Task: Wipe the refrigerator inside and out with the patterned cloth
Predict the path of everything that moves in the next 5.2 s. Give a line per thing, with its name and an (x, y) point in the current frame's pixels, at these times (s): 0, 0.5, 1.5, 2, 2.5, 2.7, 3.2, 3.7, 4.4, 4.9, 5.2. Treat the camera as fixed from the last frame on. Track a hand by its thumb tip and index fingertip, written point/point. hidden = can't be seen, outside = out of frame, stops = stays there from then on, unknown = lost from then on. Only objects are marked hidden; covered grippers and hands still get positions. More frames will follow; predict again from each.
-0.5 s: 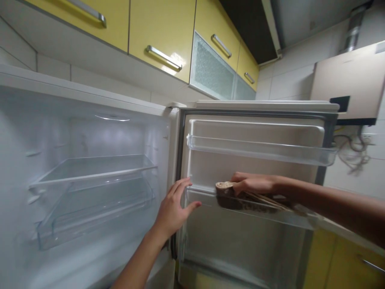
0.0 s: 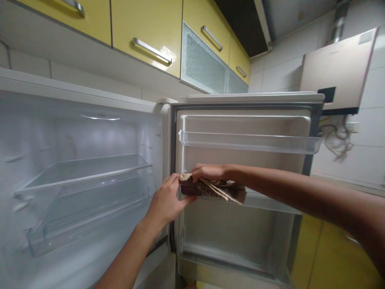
brown patterned cloth: (211, 188) (226, 190) (258, 193) (261, 196) (244, 197) (238, 197) (267, 203) (224, 193) (210, 209) (207, 234) (222, 209)
left hand: (193, 195)/(189, 180) (194, 196)/(187, 185) (220, 198)/(220, 203) (208, 202)/(217, 190) (202, 201)/(202, 188) (202, 201)/(201, 190) (202, 202)/(199, 189) (192, 229)/(194, 207) (196, 277)/(201, 263) (194, 274)/(201, 263) (193, 272)/(200, 263)

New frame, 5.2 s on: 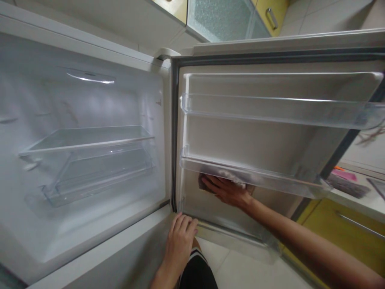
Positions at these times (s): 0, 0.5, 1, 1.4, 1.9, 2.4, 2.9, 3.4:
brown patterned cloth: (224, 181) (250, 199) (224, 191) (205, 185) (227, 182) (252, 190) (204, 182) (201, 185)
right hand: (217, 189)/(201, 182) (250, 207)/(233, 208) unknown

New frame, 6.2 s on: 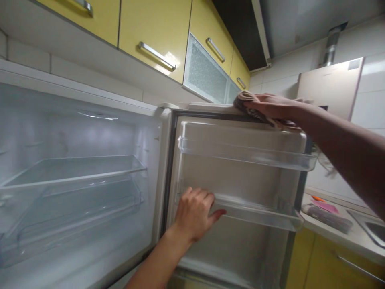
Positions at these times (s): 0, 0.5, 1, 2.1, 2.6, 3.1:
brown patterned cloth: (262, 110) (211, 109) (219, 110) (323, 100) (327, 178) (284, 285)
left hand: (226, 211)/(211, 208) (222, 217)/(204, 209) (222, 217)/(206, 208) (222, 217)/(203, 214) (223, 212)/(206, 212) (226, 205)/(211, 207)
right hand: (231, 101)/(235, 106) (195, 105)/(200, 106) (201, 109)/(203, 106) (301, 88)/(307, 96) (326, 167)/(319, 162) (284, 268)/(280, 269)

